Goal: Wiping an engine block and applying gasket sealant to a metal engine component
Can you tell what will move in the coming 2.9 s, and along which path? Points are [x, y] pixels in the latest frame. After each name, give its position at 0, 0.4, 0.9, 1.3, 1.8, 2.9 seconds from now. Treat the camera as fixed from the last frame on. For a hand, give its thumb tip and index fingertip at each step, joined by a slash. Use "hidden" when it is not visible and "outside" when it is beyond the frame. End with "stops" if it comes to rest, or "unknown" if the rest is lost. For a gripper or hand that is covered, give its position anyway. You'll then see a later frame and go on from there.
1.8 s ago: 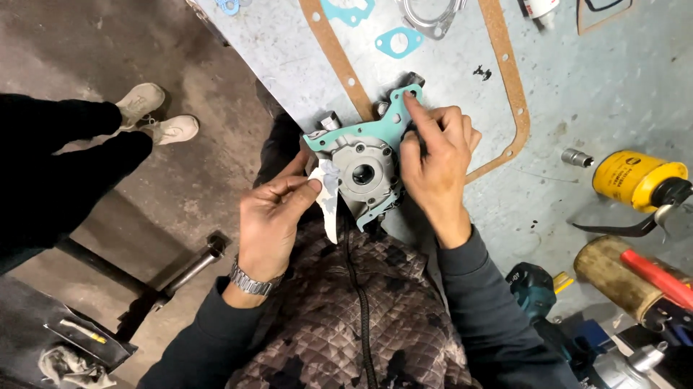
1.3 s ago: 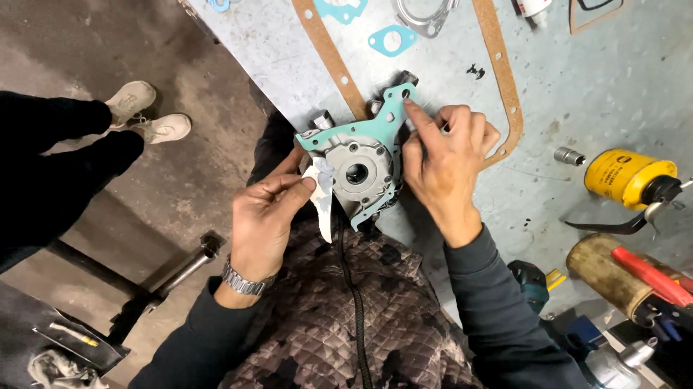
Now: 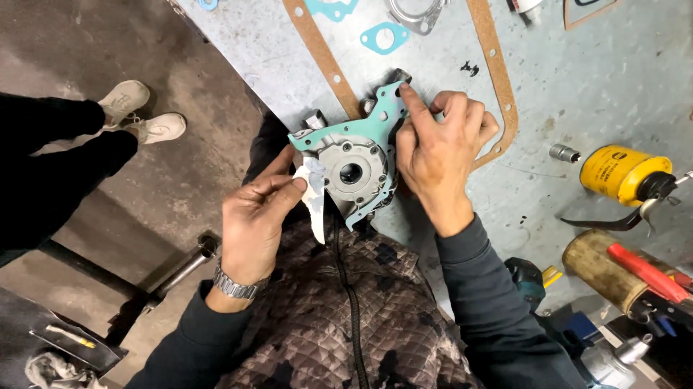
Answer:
white paper scrap smeared with grey sealant: [313, 193] [315, 193] [313, 189] [304, 179] [292, 173] [196, 287]
left hand: [305, 182]/[306, 178] [306, 182]/[308, 178] [305, 178]/[306, 174] [291, 169]/[291, 169] [277, 164]/[278, 163] [182, 289]/[191, 284]
right hand: [414, 120]/[403, 94] [397, 131]/[391, 104] [406, 121]/[403, 88] [406, 125]/[405, 90] [398, 134]/[409, 92] outside

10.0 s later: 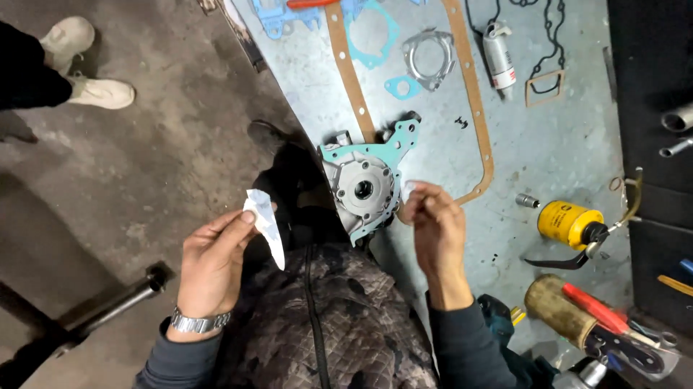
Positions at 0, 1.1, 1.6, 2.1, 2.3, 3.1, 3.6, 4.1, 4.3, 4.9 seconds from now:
white paper scrap smeared with grey sealant: [265, 223] [303, 210] [304, 207] [311, 189] [313, 185] [312, 178] [308, 175] [307, 183] [289, 174] [291, 184]
left hand: [257, 210]/[262, 205] [295, 197]/[302, 196] [295, 196]/[300, 194] [303, 175]/[306, 170] [306, 170]/[311, 168] [307, 163]/[310, 157] [297, 166]/[297, 166] [299, 172]/[300, 169] [283, 165]/[281, 161] [283, 173]/[287, 171]
right hand: [426, 202]/[412, 185] [403, 168]/[394, 144] [387, 185]/[383, 152] [359, 188]/[354, 150] [357, 189]/[358, 151] [351, 190]/[356, 147] [356, 200]/[347, 160] [352, 209]/[321, 161] [367, 196]/[307, 161] [405, 187]/[369, 146]

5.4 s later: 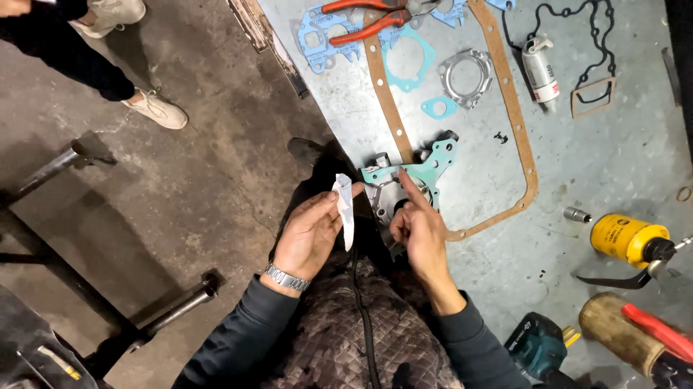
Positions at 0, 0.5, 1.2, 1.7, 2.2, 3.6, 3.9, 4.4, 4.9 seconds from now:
white paper scrap smeared with grey sealant: [345, 206] [347, 206] [321, 211] [337, 208] [349, 201] [341, 196] [343, 195] [341, 197] [347, 209]
left hand: [339, 195]/[341, 190] [343, 191]/[346, 189] [312, 201]/[322, 203] [330, 198]/[334, 197] [344, 188]/[346, 192] [335, 180]/[333, 195] [333, 181]/[330, 202] [331, 183]/[330, 200] [341, 198]/[343, 204]
right hand: [407, 210]/[400, 174] [389, 218]/[384, 176] [560, 95]/[612, 65] [426, 210]/[428, 168] [373, 215]/[384, 175] [376, 219]/[377, 178] [372, 224]/[370, 185] [379, 223]/[373, 187] [366, 232]/[354, 195]

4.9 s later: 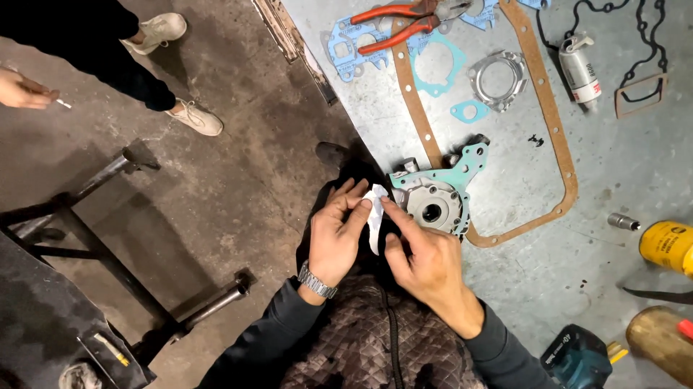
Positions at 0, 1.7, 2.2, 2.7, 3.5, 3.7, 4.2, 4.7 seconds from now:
white paper scrap smeared with grey sealant: [375, 214] hidden hidden hidden [364, 200] [365, 204] [350, 203] [354, 199]

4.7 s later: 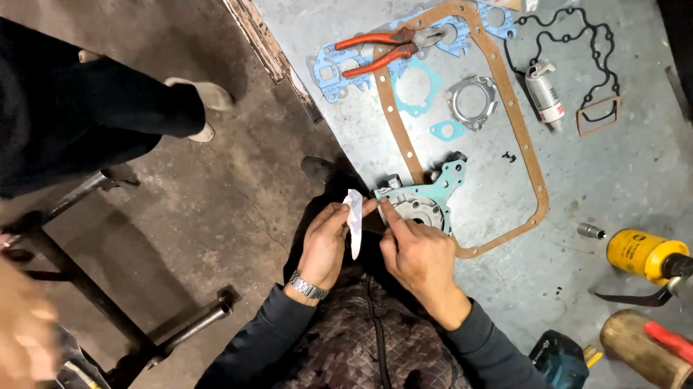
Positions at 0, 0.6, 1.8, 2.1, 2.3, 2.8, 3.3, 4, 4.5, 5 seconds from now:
white paper scrap smeared with grey sealant: [354, 218] [348, 212] [353, 223] [347, 220] [344, 219] [329, 226] [319, 202] [324, 141] [333, 131] [337, 131]
left hand: [348, 207]/[352, 212] [340, 203]/[343, 210] [347, 210]/[347, 219] [340, 209]/[342, 215] [336, 208]/[337, 216] [322, 212]/[322, 223] [313, 185]/[316, 198] [329, 125]/[326, 133] [340, 115]/[335, 124] [345, 116]/[337, 123]
right hand: [390, 227]/[380, 202] [393, 230]/[379, 201] [391, 226]/[379, 198] [386, 225]/[377, 198] [394, 231]/[390, 203] [381, 239]/[385, 202] [369, 230]/[387, 192] [358, 218]/[395, 196] [358, 212]/[393, 195] [365, 205]/[394, 191]

